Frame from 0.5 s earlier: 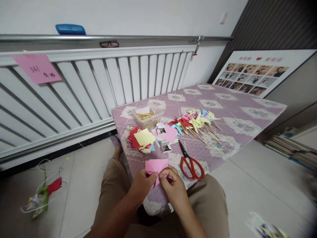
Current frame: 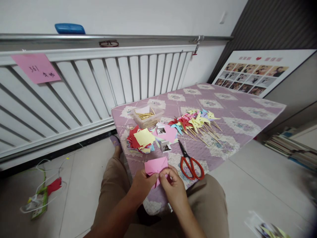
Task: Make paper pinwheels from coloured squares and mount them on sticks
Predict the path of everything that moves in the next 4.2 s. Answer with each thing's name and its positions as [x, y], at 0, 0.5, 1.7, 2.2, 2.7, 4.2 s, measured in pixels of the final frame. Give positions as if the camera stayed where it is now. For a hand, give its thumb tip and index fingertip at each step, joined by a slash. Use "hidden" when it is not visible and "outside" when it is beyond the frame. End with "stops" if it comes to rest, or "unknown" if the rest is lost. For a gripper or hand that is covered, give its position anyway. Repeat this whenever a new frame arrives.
right hand: [161, 173]/[161, 179] [167, 167]/[167, 164] [160, 176]/[155, 174] [159, 177]/[155, 174] [157, 178]/[154, 174] [152, 176]/[151, 176]

